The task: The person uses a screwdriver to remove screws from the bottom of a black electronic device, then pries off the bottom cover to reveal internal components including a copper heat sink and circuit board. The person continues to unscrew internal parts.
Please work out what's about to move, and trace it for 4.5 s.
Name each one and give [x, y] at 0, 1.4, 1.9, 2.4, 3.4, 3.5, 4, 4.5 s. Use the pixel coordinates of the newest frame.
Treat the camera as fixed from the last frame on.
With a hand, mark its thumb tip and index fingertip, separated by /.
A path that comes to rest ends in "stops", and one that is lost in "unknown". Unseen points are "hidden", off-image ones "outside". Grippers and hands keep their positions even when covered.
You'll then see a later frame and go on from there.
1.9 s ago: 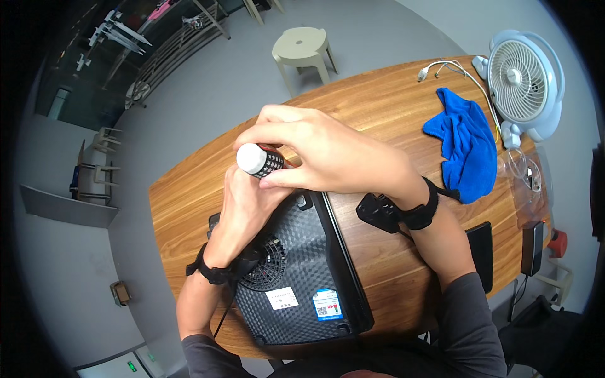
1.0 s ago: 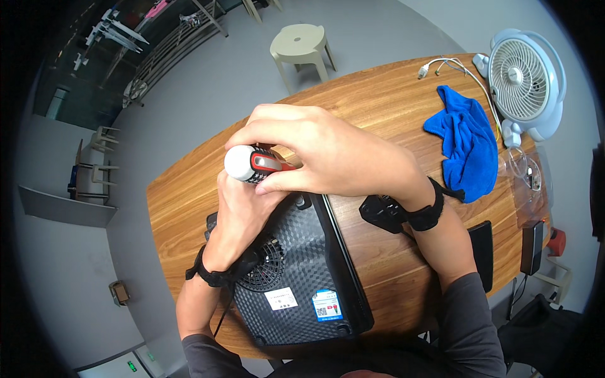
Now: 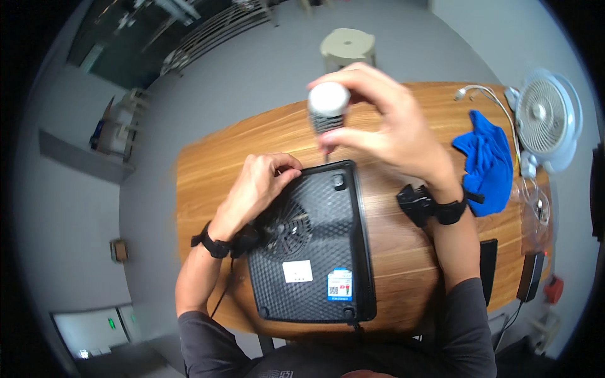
red and black screwdriver with white cap: [327, 119] [215, 187] [197, 168] [219, 167] [219, 168] stops
left hand: [296, 174]/[297, 169] [227, 237]/[226, 228] [225, 179]/[226, 167] [231, 184]/[231, 176] [234, 185]/[230, 175] stops
right hand: [328, 140]/[317, 92] [212, 193]/[201, 155] [197, 175]/[189, 145] [210, 180]/[198, 154] [206, 186]/[196, 156] [206, 184]/[197, 157] [205, 179]/[192, 153] [201, 189]/[190, 159]

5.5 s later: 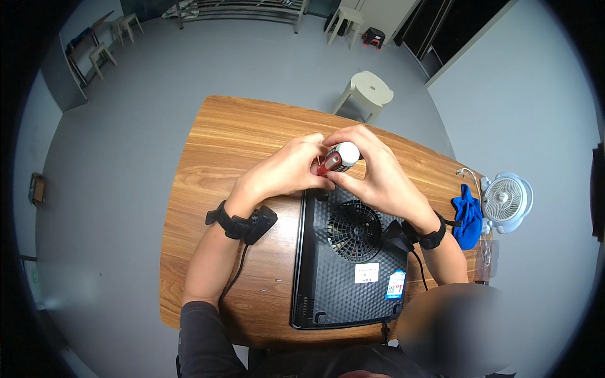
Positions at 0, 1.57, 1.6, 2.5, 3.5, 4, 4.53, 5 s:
right hand: [336, 174]/[332, 142] [332, 168]/[340, 145] [332, 168]/[339, 146] [337, 170]/[342, 145] [337, 167]/[343, 140] [338, 168]/[345, 140] [333, 174]/[344, 144] [336, 177]/[346, 152]

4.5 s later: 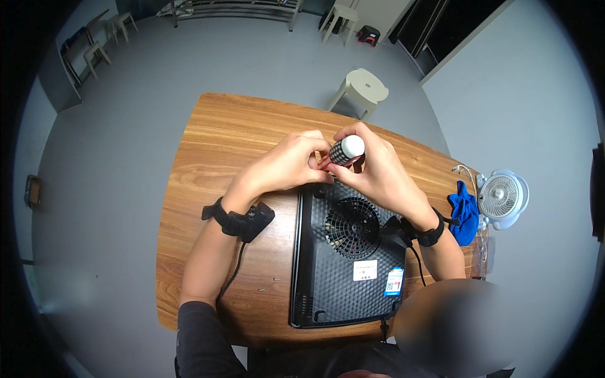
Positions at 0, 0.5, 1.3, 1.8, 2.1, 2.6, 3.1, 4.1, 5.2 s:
red and black screwdriver with white cap: [339, 155] [340, 161] [342, 166] [342, 169] [345, 167] [345, 167] [352, 170] [347, 165] [343, 170]
left hand: [328, 176]/[326, 158] [328, 177]/[325, 163] [329, 178]/[329, 162] [330, 180]/[327, 163] [328, 178]/[330, 159] [328, 179]/[327, 162] [335, 182]/[325, 166] [329, 180]/[323, 164] [297, 164]/[301, 172]
right hand: [332, 171]/[343, 141] [335, 174]/[345, 149] [337, 180]/[340, 156] [337, 186]/[338, 161] [338, 180]/[344, 155] [342, 179]/[346, 155] [338, 180]/[353, 152] [335, 183]/[340, 161] [342, 183]/[346, 160]

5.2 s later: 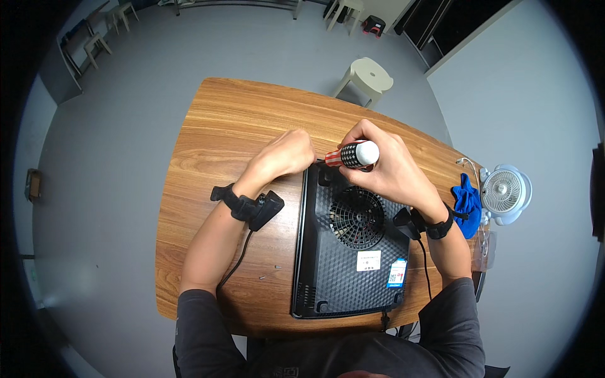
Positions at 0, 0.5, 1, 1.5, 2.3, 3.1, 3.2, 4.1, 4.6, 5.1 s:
red and black screwdriver with white cap: [349, 156] [346, 154] [344, 151] [341, 149] [345, 150] [342, 156] [342, 155] [408, 160] [451, 245] [441, 225]
left hand: [302, 150]/[305, 159] [307, 150]/[310, 160] [306, 151]/[306, 161] [306, 151]/[306, 162] [305, 149]/[303, 157] [311, 154]/[303, 160] [310, 153]/[303, 160] [335, 157]/[333, 149] [387, 204]/[388, 191] [324, 172]/[301, 153]
right hand: [348, 169]/[352, 146] [345, 167]/[349, 145] [341, 167]/[343, 140] [343, 162]/[348, 135] [341, 159]/[351, 138] [340, 168]/[351, 147] [339, 168]/[352, 147] [384, 158]/[395, 140] [423, 228]/[427, 216] [419, 215]/[426, 212]

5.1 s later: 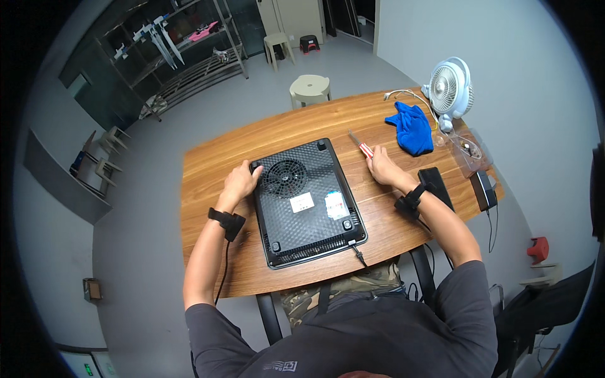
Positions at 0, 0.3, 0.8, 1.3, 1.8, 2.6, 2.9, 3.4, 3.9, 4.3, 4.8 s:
right hand: [367, 159]/[375, 153] [366, 168]/[376, 160] [336, 161]/[350, 147] [312, 150]/[328, 146] [312, 146]/[325, 147] [314, 144]/[328, 145] [315, 143]/[329, 144] [315, 143]/[331, 146] [315, 141]/[334, 145] [315, 143]/[334, 146] [316, 147]/[333, 148]

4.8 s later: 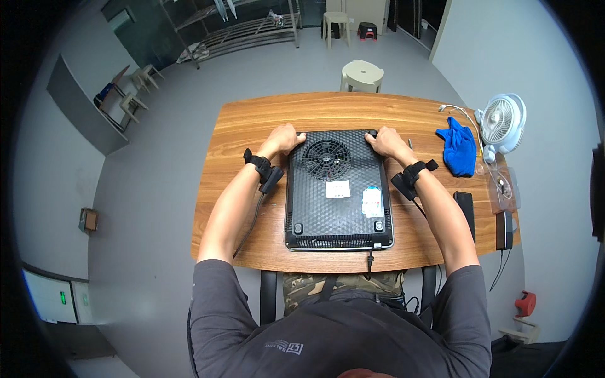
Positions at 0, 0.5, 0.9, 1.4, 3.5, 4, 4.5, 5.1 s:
left hand: [306, 135]/[288, 145] [306, 138]/[288, 147] [305, 137]/[286, 145] [279, 167]/[270, 166] [273, 226]/[274, 221] [275, 227]/[274, 220] [272, 223]/[275, 222] [274, 228]/[276, 226]
right hand: [365, 135]/[380, 142] [365, 137]/[380, 135] [364, 134]/[380, 130] [365, 132]/[377, 144] [367, 132]/[381, 132] stops

